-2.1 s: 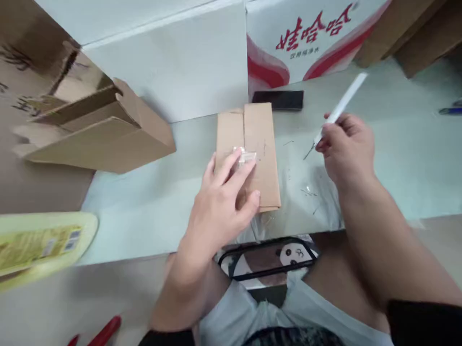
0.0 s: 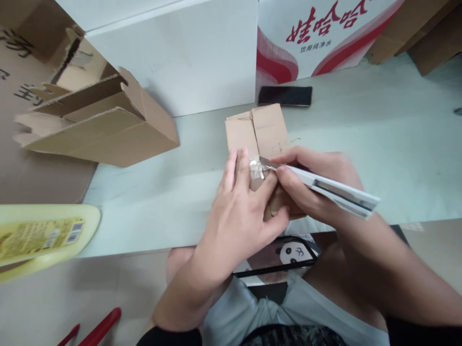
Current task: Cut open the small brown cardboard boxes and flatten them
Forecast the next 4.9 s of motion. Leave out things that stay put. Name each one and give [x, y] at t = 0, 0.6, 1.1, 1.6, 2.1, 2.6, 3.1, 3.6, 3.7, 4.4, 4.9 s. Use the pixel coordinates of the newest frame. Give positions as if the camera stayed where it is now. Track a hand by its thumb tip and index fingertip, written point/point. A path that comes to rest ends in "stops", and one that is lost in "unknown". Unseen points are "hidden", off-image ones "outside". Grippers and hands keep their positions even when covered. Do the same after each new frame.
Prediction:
small brown cardboard box: [261, 154] [262, 154] [265, 159] [264, 160] [264, 160] [269, 162] stops
white utility knife: [325, 187] [323, 186] [370, 179] [373, 175] [372, 175] [359, 184] [357, 180] [368, 175] [371, 171] [359, 178] [374, 160]
left hand: [279, 205]/[279, 171] [279, 206]/[279, 172] [282, 208]/[277, 170] [280, 206]/[273, 164] [281, 207]/[270, 162] [285, 211]/[277, 165] [285, 210]/[278, 168] [287, 211]/[277, 170] [288, 212]/[278, 173] unknown
right hand: [278, 169]/[271, 172] [279, 170]/[270, 174] [311, 161]/[297, 169] [316, 153]/[302, 157] [311, 154]/[301, 158] [298, 164]/[290, 170] [295, 164]/[283, 172] [302, 160]/[290, 173] [309, 157]/[296, 174] [295, 163]/[287, 175] [327, 149]/[310, 159]

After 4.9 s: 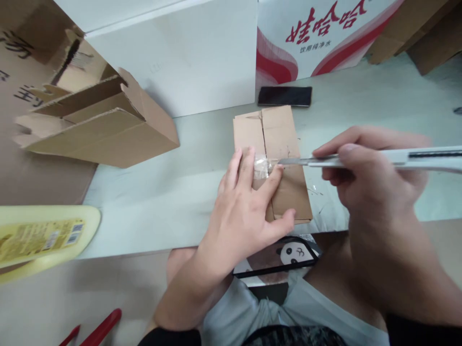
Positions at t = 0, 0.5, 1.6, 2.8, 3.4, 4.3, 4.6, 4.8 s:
small brown cardboard box: [271, 163] [272, 164] [270, 166] [263, 166] [261, 159] [261, 156] [260, 157] [253, 156]
white utility knife: [375, 160] [328, 117] [294, 94] hidden [293, 136] stops
left hand: [288, 211]/[279, 168] [290, 213]/[279, 167] [292, 217]/[279, 168] [282, 206]/[271, 161] [262, 189]/[250, 142] [251, 186]/[245, 142] [240, 182]/[236, 144] [215, 179]/[218, 148]
right hand: [328, 148]/[311, 159] [309, 111]/[319, 109] [274, 111]/[292, 91] unknown

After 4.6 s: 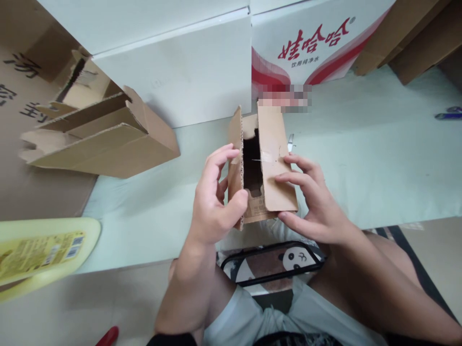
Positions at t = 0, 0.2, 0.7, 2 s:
small brown cardboard box: [260, 166] [254, 166] [226, 171] [243, 162]
left hand: [242, 191]/[238, 155] [219, 188]/[220, 159] [196, 186]/[206, 187] [209, 177]/[212, 166]
right hand: [277, 212]/[275, 183] [282, 205]/[280, 178] [277, 186]/[279, 167] [280, 184]/[288, 152]

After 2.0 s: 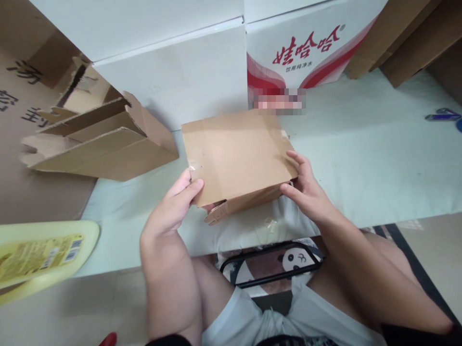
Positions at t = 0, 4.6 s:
small brown cardboard box: [240, 163] [242, 195]
left hand: [206, 178]/[209, 168] [184, 168]/[198, 173]
right hand: [276, 185]/[283, 154] [289, 200]/[278, 184]

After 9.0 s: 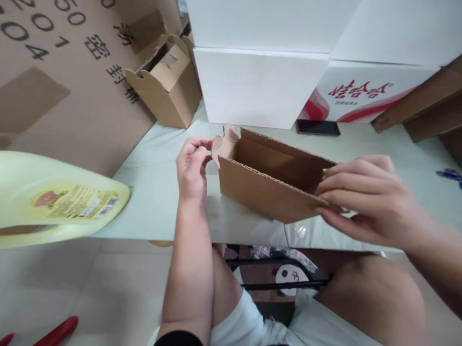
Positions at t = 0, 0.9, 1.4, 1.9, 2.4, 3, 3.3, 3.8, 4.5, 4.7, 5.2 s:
small brown cardboard box: [274, 178] [279, 176] [300, 183] [303, 182] [301, 182] [294, 182] [293, 182] [291, 182] [291, 187] [297, 190] [300, 190]
left hand: [206, 145]/[208, 148] [231, 146]/[245, 161] [268, 165]/[266, 158] [273, 168]/[271, 146] [271, 168]/[257, 142] [260, 148]/[258, 147] [267, 152]/[254, 159] [265, 160]/[259, 153] [266, 160]/[262, 154] stops
right hand: [317, 205]/[322, 208] [324, 203]/[320, 180] [421, 189]/[376, 184] [417, 185]/[389, 179] [413, 233]/[374, 200] [345, 180]/[360, 161] [348, 188]/[333, 183] [340, 187]/[331, 189] [320, 140]/[320, 129] [313, 129]/[317, 126] [313, 136]/[318, 132]

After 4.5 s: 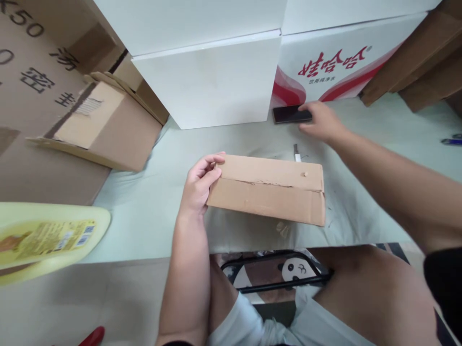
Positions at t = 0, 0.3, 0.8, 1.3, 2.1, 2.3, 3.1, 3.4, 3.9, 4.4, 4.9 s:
small brown cardboard box: [266, 189] [268, 191] [269, 191] [269, 191] [261, 187] [246, 173] [250, 152] [259, 146] [268, 153] [269, 168] [262, 176]
left hand: [223, 170]/[221, 162] [222, 170]/[222, 164] [222, 171]/[222, 164] [224, 172]/[223, 165] [218, 169]/[215, 161] [200, 168]/[195, 159] [226, 158]/[235, 156] [210, 156]/[237, 153] [209, 156]/[222, 157] unknown
right hand: [299, 129]/[297, 116] [292, 116]/[297, 113] [292, 125]/[298, 119] unknown

